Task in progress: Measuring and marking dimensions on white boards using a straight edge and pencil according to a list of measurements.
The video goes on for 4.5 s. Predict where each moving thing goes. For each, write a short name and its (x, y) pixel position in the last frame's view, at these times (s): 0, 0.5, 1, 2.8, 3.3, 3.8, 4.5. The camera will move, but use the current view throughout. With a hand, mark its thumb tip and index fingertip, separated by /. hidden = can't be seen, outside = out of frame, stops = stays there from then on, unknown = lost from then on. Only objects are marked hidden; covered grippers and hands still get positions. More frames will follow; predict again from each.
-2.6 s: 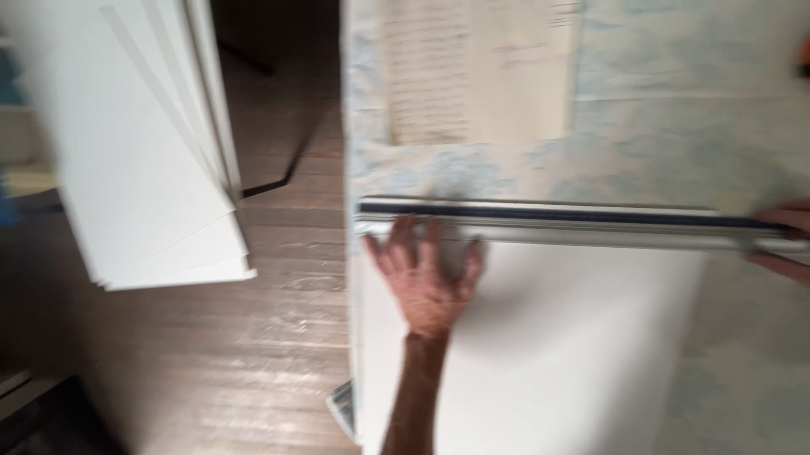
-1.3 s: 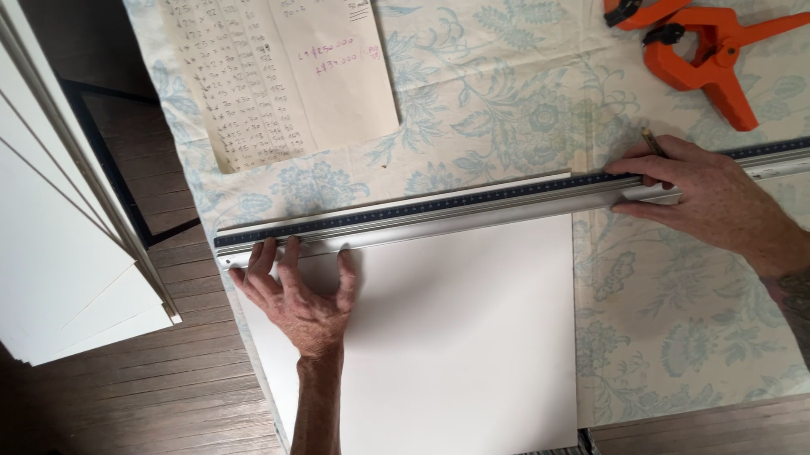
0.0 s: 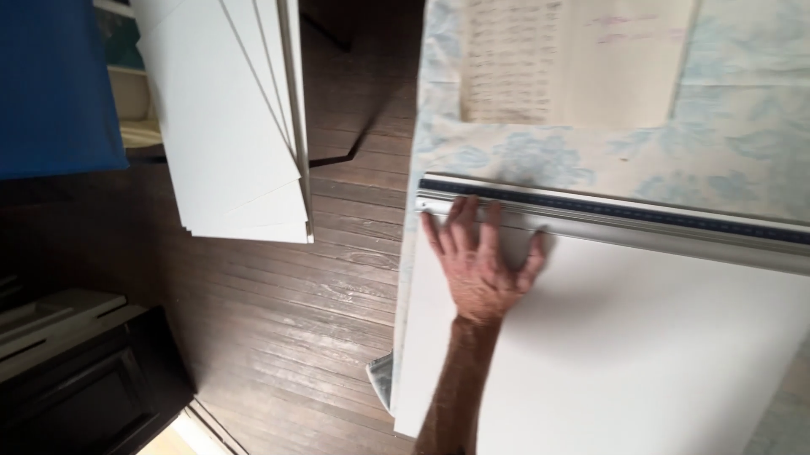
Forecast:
long metal ruler with dark blue scale: (620, 224) (611, 219) (662, 242) (460, 327) (427, 323) (466, 263) (449, 232)
left hand: (544, 234)/(499, 199) (540, 233)/(499, 202) (542, 237)/(490, 204) (470, 367)/(436, 358) (446, 360)/(417, 357) (446, 372)/(417, 367) (445, 373)/(417, 368)

